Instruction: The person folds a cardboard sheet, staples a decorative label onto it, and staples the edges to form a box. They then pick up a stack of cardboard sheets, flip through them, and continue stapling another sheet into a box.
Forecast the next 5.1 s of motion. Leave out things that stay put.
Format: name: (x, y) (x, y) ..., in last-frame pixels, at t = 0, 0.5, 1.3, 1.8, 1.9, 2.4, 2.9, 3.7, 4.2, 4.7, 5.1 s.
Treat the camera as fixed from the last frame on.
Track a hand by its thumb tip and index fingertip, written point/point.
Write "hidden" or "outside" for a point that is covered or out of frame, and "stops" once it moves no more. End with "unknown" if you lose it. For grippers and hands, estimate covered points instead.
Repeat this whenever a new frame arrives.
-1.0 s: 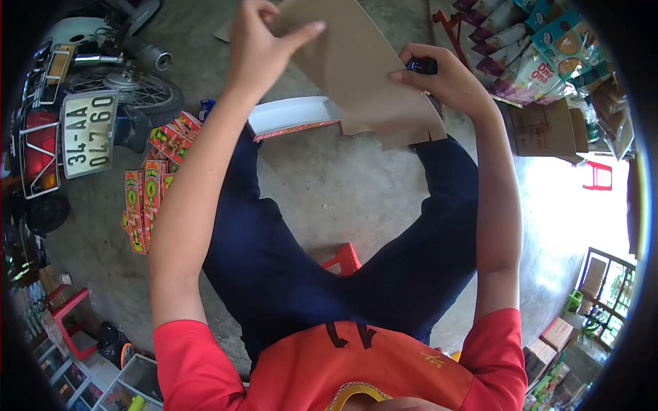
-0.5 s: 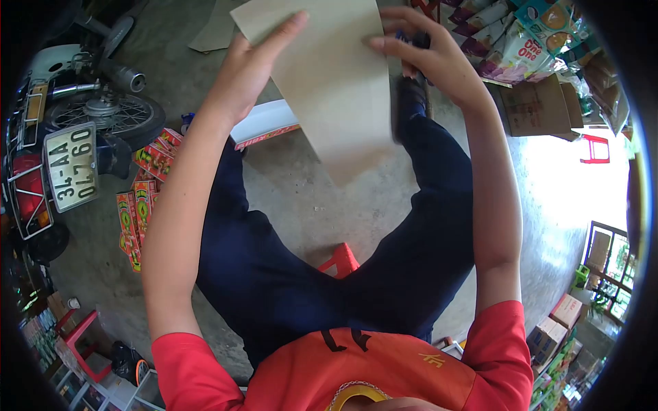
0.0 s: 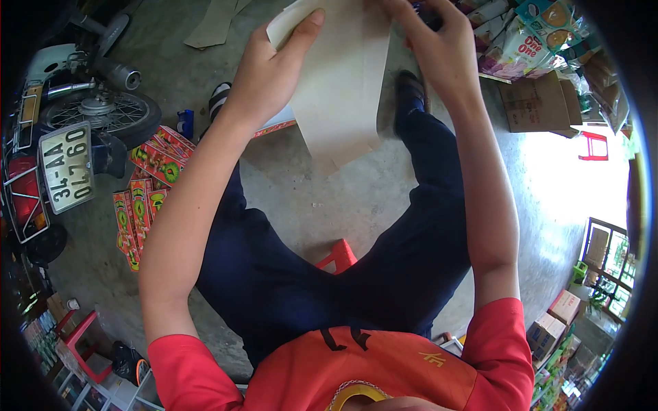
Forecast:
brown cardboard sheet: (339, 72) (361, 95) (338, 80) (358, 53) (360, 53) (350, 58) (357, 62) (351, 46) (349, 56) (341, 48) (329, 46)
small dark blue stapler: (428, 16) (431, 18) (427, 25) (421, 21) (415, 21) (400, 23) (437, 25) (402, 33) (426, 30) (421, 27) (393, 39)
left hand: (321, 13)/(332, 11) (333, 2)/(354, 3) outside (329, 3)/(355, 13) (330, 5)/(354, 15) (322, 3)/(336, 6) (336, 23)/(347, 30) (338, 23)/(352, 38) (325, 11)/(341, 22) (324, 21)/(336, 21) (319, 20)/(330, 17)
right hand: outside/(396, 4) outside/(415, 8) (389, 26)/(391, 26) (381, 7)/(401, 3) (382, 9)/(399, 3) (370, 7)/(381, 2) (399, 19)/(398, 12) (364, 30)/(377, 6) (386, 29)/(386, 19) (378, 20)/(382, 10) (362, 32)/(372, 5)

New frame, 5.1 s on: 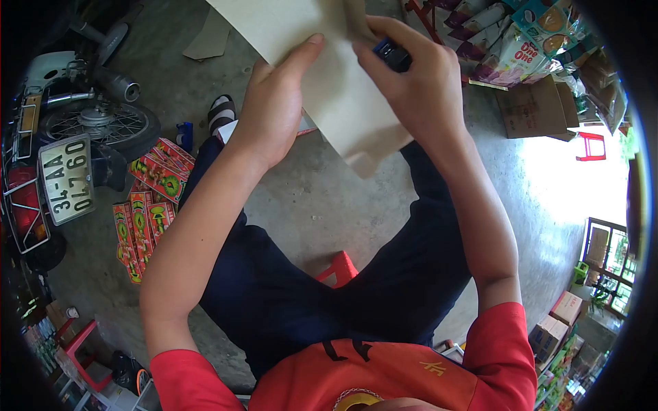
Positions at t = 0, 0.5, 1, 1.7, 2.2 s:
brown cardboard sheet: (329, 64) (337, 79) (326, 62) (315, 64) (325, 40)
small dark blue stapler: (393, 55) (425, 50) (398, 56) (374, 68) (409, 50)
left hand: (319, 38)/(329, 33) (303, 23)/(325, 23) (312, 37)/(319, 32) (302, 33)/(313, 32) (300, 24)/(323, 30)
right hand: (361, 49)/(371, 20) (386, 52)/(385, 45) (362, 55)/(376, 28) (343, 67)/(355, 33) (373, 47)/(381, 34)

